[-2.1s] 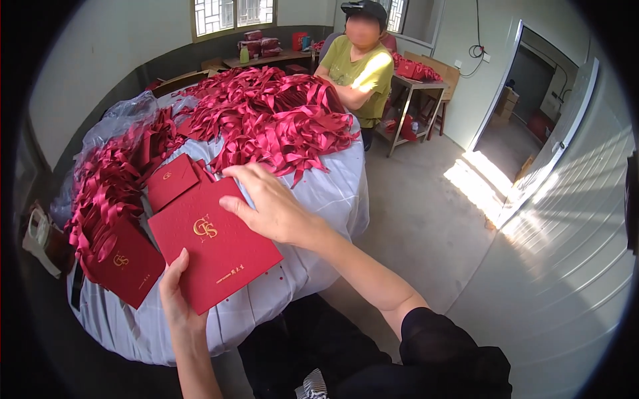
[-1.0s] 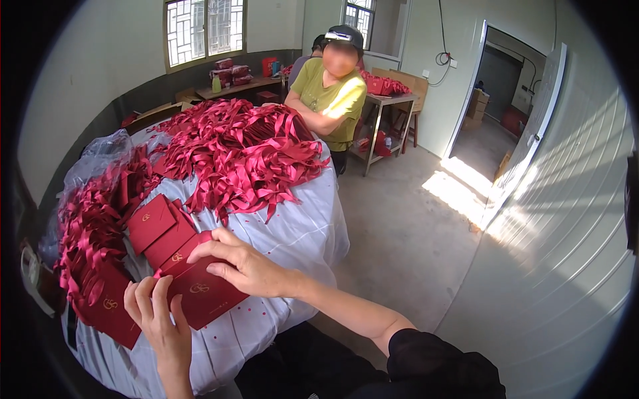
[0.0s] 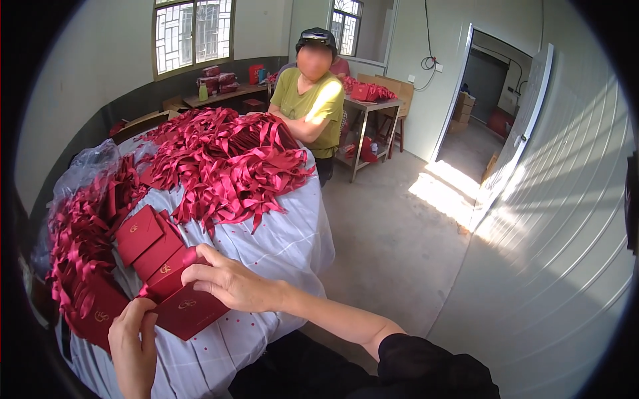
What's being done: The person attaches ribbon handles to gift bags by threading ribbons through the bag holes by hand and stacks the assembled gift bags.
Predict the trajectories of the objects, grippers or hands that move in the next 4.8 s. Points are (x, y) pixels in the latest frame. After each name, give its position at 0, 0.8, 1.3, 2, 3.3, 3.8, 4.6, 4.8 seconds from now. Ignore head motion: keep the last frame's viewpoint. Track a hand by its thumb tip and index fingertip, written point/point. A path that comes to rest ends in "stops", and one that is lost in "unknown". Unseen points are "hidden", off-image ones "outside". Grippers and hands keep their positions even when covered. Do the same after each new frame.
red gift bag with gold logo: (190, 307) (178, 280) (177, 280) (170, 276) (172, 278) (171, 285) (170, 286) (166, 286)
red satin ribbon: hidden hidden hidden (238, 255) (231, 267) (186, 280) (193, 285) (195, 282)
left hand: (148, 316)/(147, 310) (146, 283)/(142, 277) (144, 283)/(140, 275) (138, 285)/(133, 276) (142, 284)/(141, 271) (139, 285)/(141, 272) (147, 287)/(142, 271) (148, 288)/(141, 272)
right hand: (197, 288)/(189, 282) (258, 209)/(251, 203) (234, 212)/(233, 212) (261, 269)/(257, 260) (201, 222)/(196, 221) (162, 283)/(162, 279) stops

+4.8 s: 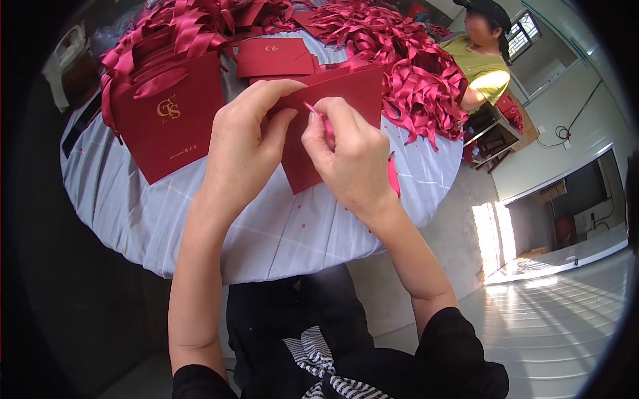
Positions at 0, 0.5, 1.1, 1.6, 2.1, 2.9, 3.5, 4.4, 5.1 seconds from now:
red gift bag with gold logo: (319, 130) (332, 125) (333, 124) (326, 132) (327, 150) (382, 168) (381, 167) (364, 146) (337, 142)
red satin ribbon: (364, 152) (391, 168) (394, 166) (392, 165) (381, 186) (366, 189) (363, 160) (336, 141) (328, 139)
left hand: (289, 114)/(296, 90) (289, 116)/(301, 92) (290, 118)/(301, 93) (295, 119)/(306, 97) (314, 124)/(325, 99) (341, 152)/(348, 136) (343, 156)/(350, 142) (325, 134)/(313, 121) (300, 112)/(307, 98)
right hand: (317, 118)/(321, 112) (317, 121)/(320, 113) (316, 121)/(321, 115) (315, 124)/(322, 120) (342, 115)/(351, 88) (356, 137)/(361, 138) (357, 70)/(356, 78) (399, 11)/(390, 13) (369, 190)/(360, 192)

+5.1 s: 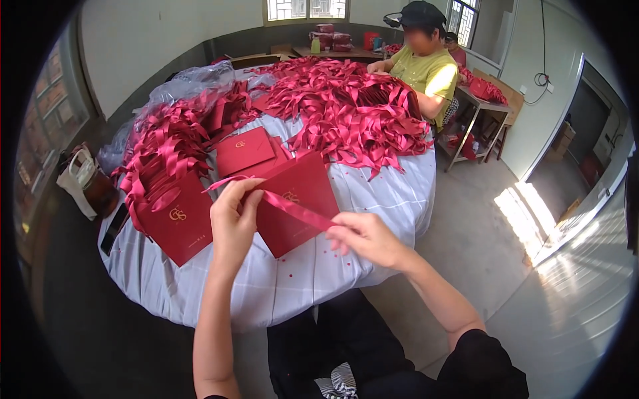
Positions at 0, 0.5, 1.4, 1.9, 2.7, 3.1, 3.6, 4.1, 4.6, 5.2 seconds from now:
red gift bag with gold logo: (293, 204) (316, 198) (326, 205) (314, 204) (307, 207) (318, 212) (319, 216) (327, 219) (326, 223) (331, 214)
red satin ribbon: (285, 204) (339, 189) (343, 211) (324, 229) (313, 242) (323, 252) (323, 224) (329, 235) (330, 232) (323, 185)
left hand: (259, 193)/(260, 181) (283, 176)/(277, 173) (310, 185)/(313, 176) (309, 180)/(307, 175) (305, 187)/(307, 177) (311, 199)/(318, 187) (313, 197)/(319, 184) (307, 206)/(307, 186) (312, 211)/(310, 199) (313, 207)/(313, 198)
right hand: (329, 231)/(328, 235) (400, 201)/(399, 193) (398, 203)/(393, 201) (360, 197)/(351, 206) (319, 196)/(325, 202) (323, 202)/(325, 209) (325, 196)/(335, 184) (315, 191)/(320, 191) (316, 195)/(322, 194) (321, 130)/(324, 135)

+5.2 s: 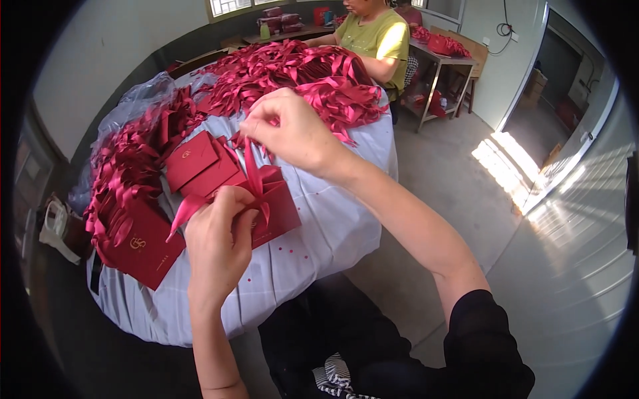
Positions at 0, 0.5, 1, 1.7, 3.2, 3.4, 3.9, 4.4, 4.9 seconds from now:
red gift bag with gold logo: (268, 214) (267, 213) (271, 210) (273, 212) (268, 251) (271, 250) (264, 256) (270, 259) (263, 280)
red satin ribbon: (256, 185) (257, 168) (255, 171) (259, 171) (248, 223) (251, 219) (246, 223) (251, 226) (244, 250)
left hand: (248, 211)/(244, 203) (261, 214)/(249, 208) (260, 207)/(252, 204) (262, 210)/(251, 206) (194, 220)/(222, 228) (214, 208)/(220, 213) (215, 209)/(209, 212) (208, 214)/(234, 226) (174, 208)/(190, 204)
right hand: (239, 127)/(247, 130) (278, 105)/(269, 133) (265, 157)/(257, 168) (248, 135)/(241, 138) (251, 173)/(249, 194) (255, 179)/(259, 192) (250, 197)/(253, 202) (261, 189)/(265, 200) (255, 212)/(257, 216)

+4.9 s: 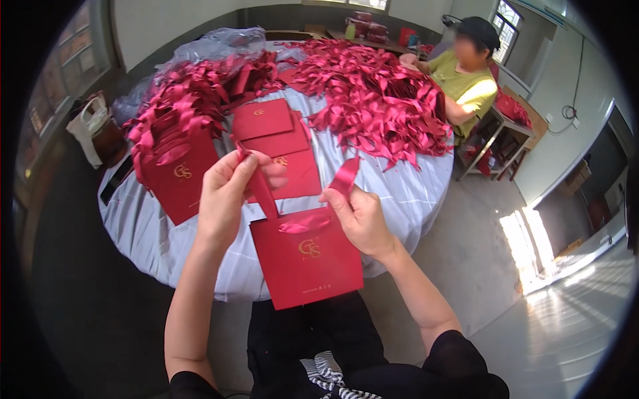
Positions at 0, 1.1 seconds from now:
red gift bag with gold logo: (309, 257) (202, 194)
red satin ribbon: (303, 222) (188, 164)
left hand: (250, 155)/(266, 159) (166, 201)/(149, 190)
right hand: (329, 192)/(325, 196) (211, 155)/(231, 134)

